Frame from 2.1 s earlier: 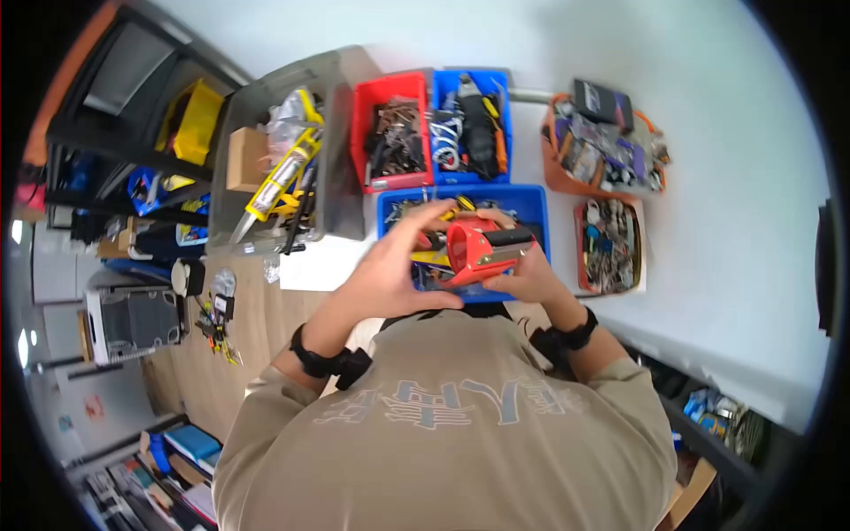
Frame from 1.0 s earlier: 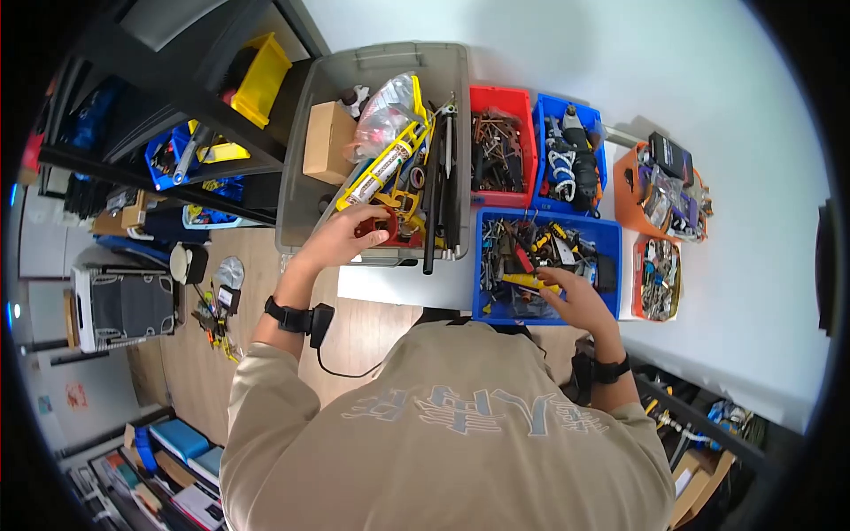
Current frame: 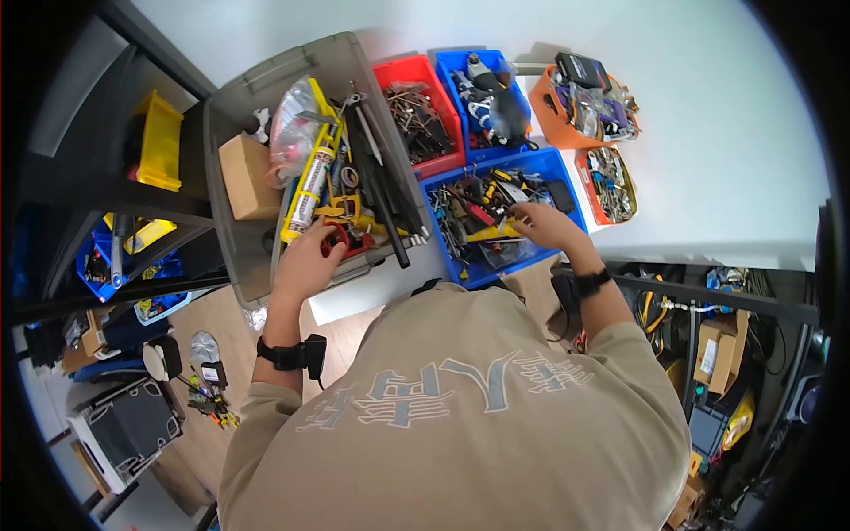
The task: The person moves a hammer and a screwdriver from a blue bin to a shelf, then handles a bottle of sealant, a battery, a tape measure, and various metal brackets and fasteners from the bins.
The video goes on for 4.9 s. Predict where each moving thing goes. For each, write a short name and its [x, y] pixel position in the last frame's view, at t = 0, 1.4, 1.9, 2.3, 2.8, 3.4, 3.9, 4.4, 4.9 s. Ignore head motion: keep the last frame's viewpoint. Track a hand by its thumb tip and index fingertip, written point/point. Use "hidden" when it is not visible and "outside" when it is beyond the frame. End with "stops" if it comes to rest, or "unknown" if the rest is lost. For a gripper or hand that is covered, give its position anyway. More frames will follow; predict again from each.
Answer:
dark-handled pliers: hidden [550, 162] [455, 143] [408, 134] [402, 138] stops
silver cylindrical metal fitting: hidden hidden hidden hidden hidden [501, 213] [488, 195] [511, 200] [591, 168]
left hand: [341, 246]/[332, 229] [581, 197]/[570, 182] [480, 148]/[473, 147] [435, 143]/[423, 143] [485, 236]/[473, 209] [491, 218]/[491, 205] [475, 187]/[478, 187] [498, 185]/[501, 183] [588, 169]/[580, 158]
right hand: [514, 229]/[513, 214] [600, 170]/[576, 181] [597, 201]/[589, 189] [604, 216]/[599, 207] [552, 217]/[546, 208] [520, 224]/[515, 211] [507, 208]/[503, 179] [525, 212]/[521, 215] [610, 179]/[606, 176]

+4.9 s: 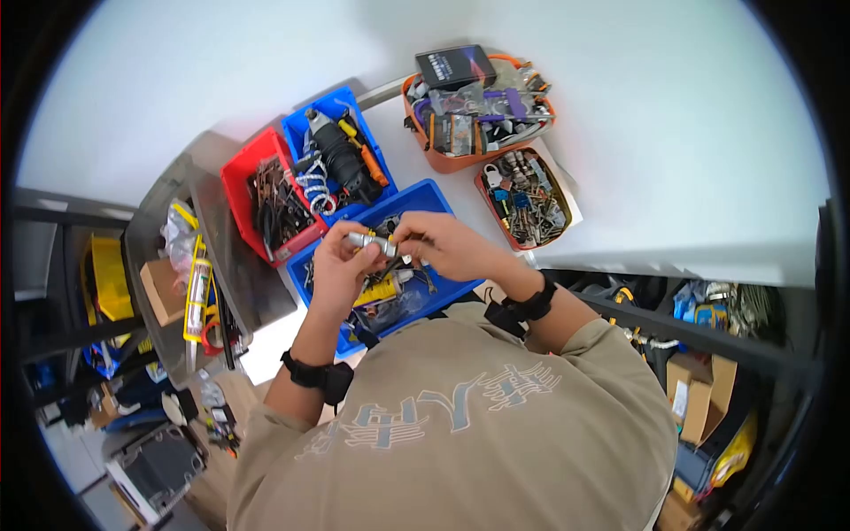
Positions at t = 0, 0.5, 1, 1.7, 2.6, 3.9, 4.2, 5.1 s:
silver cylindrical metal fitting: [373, 244] [418, 201] [506, 128] hidden hidden hidden hidden hidden
claw hammer with yellow and black handle: hidden hidden hidden hidden [330, 299] [338, 308] [330, 289] [335, 271]
left hand: [373, 244]/[365, 231] [426, 210]/[409, 195] [362, 295]/[350, 277] [359, 283]/[352, 283] [250, 303]/[240, 291] [236, 365]/[235, 360] [241, 363]/[241, 359] [268, 358]/[267, 355]
right hand: [402, 251]/[398, 247] [449, 197]/[441, 193] [508, 127]/[504, 126] [483, 166]/[480, 159] [334, 271]/[339, 277] [350, 311]/[337, 299] [345, 302]/[331, 286] [348, 239]/[341, 200]

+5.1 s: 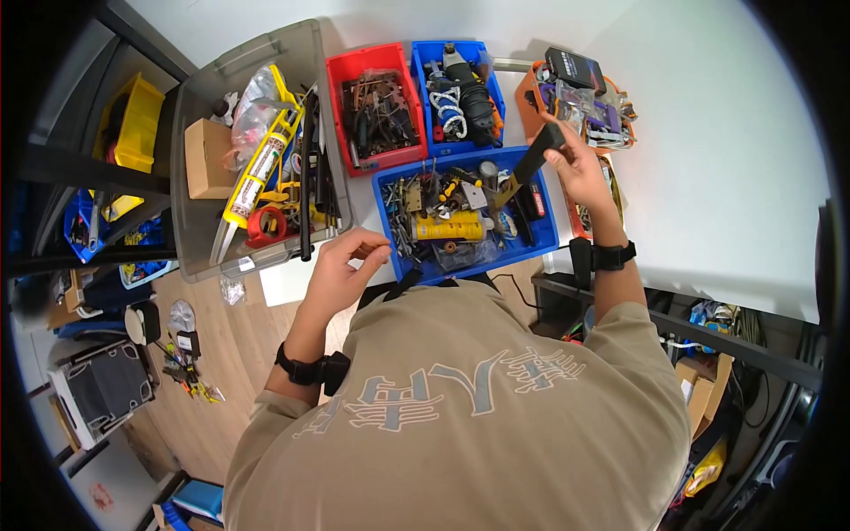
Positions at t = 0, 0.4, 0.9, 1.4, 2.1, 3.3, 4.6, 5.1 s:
claw hammer with yellow and black handle: [519, 175] [543, 174] [560, 182] [459, 206] [311, 265] [105, 356] [72, 237] [67, 233]
yellow and black screwdriver: hidden hidden hidden hidden [467, 166] [117, 331] [90, 259] [71, 223]
left hand: [385, 250]/[384, 247] [396, 258]/[395, 249] [454, 246]/[459, 210] [384, 247]/[387, 226] [237, 418]/[261, 387] [93, 380]/[101, 359] [67, 220]/[73, 221] [80, 252]/[69, 238]
right hand: [543, 153]/[538, 121] [592, 116]/[586, 96] [681, 131]/[655, 102] [576, 146]/[551, 150] [481, 199]/[478, 202] [127, 345]/[138, 352] [95, 281]/[99, 278] [73, 242]/[75, 235]

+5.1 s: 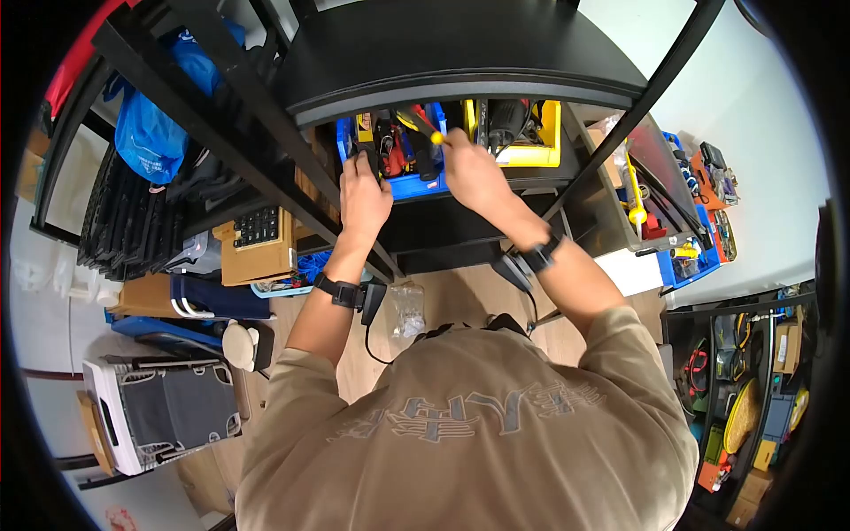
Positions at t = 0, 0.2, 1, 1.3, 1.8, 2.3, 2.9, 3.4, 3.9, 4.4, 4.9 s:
yellow and black screwdriver: [424, 126] [393, 122] [389, 124] [389, 124] hidden hidden hidden hidden hidden hidden hidden
small metal fastener: hidden hidden hidden hidden hidden hidden hidden hidden [737, 239] [751, 206] [733, 194]
left hand: [381, 181]/[362, 151] [378, 176]/[360, 149] [400, 207]/[393, 210] [487, 258]/[487, 262] [685, 316]/[688, 315] [699, 288]/[700, 285] [706, 262]/[707, 258] [688, 257]/[689, 248] stops
right hand: [448, 149]/[451, 143] [411, 139]/[413, 127] [487, 204]/[491, 187] [635, 295]/[641, 299] [705, 379]/[705, 377] [709, 302]/[708, 299] [698, 251]/[694, 241] [693, 242]/[691, 239] [738, 242]/[736, 242] [754, 208]/[753, 208] [735, 196]/[734, 196]

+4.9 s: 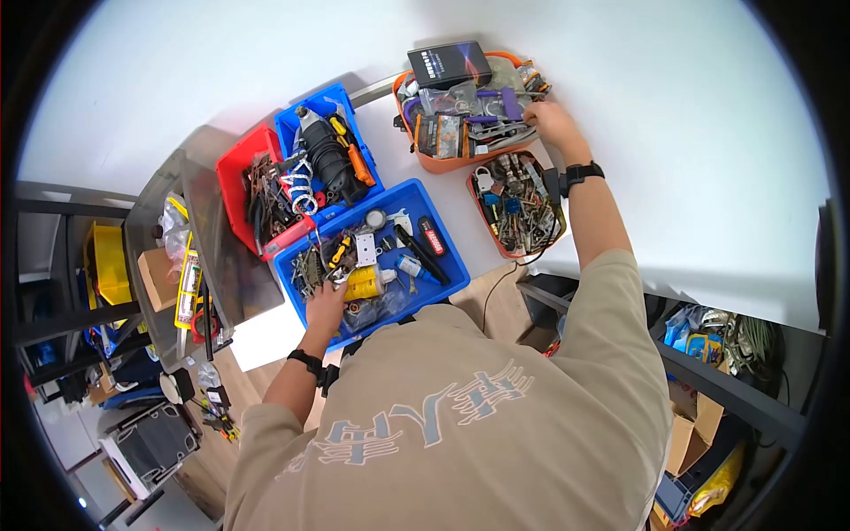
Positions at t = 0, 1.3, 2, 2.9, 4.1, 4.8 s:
purple and yellow twin sealant cartridge: [363, 284] [326, 276] [217, 290] [185, 201] stops
left hand: [343, 304]/[343, 286] [313, 304]/[316, 281] [174, 337]/[172, 327] [168, 332]/[167, 331] [173, 330]/[171, 324] [157, 339]/[158, 337]
right hand: [533, 120]/[530, 120] [343, 296]/[332, 259] [186, 314]/[192, 288] [167, 202]/[169, 184] [211, 219]/[204, 211] [315, 280]/[309, 272]

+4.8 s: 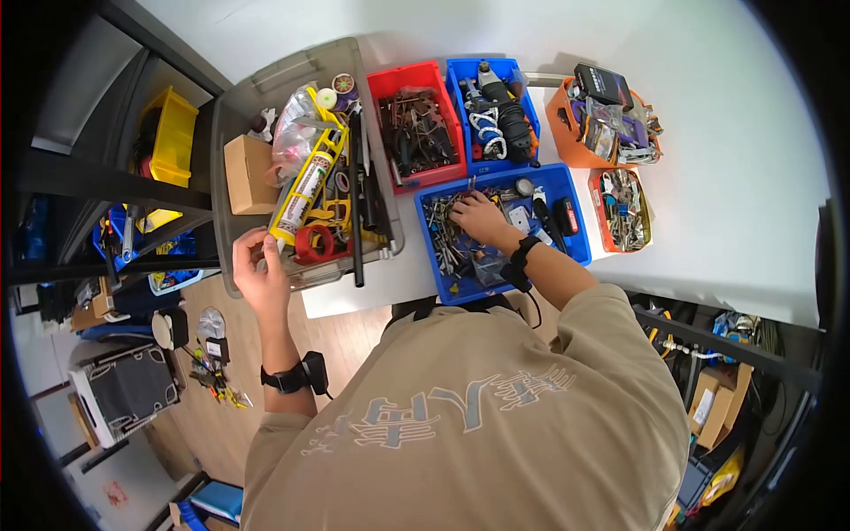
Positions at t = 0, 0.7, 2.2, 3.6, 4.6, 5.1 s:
brass hinge plate: [458, 208] [571, 211] [618, 246] [635, 201] hidden hidden
clear plastic bag of metal parts: [491, 267] [491, 267] [505, 262] [500, 243] [563, 214] [544, 199]
left hand: [268, 236]/[267, 234] [557, 228]/[552, 206] [497, 274]/[495, 269] [492, 255]/[485, 256] [570, 231]/[560, 189] [552, 244]/[527, 167]
right hand: [461, 226]/[455, 217] [588, 209]/[580, 197] [621, 249]/[625, 248] [636, 198]/[638, 200] [600, 211]/[589, 182] [581, 210]/[590, 172]

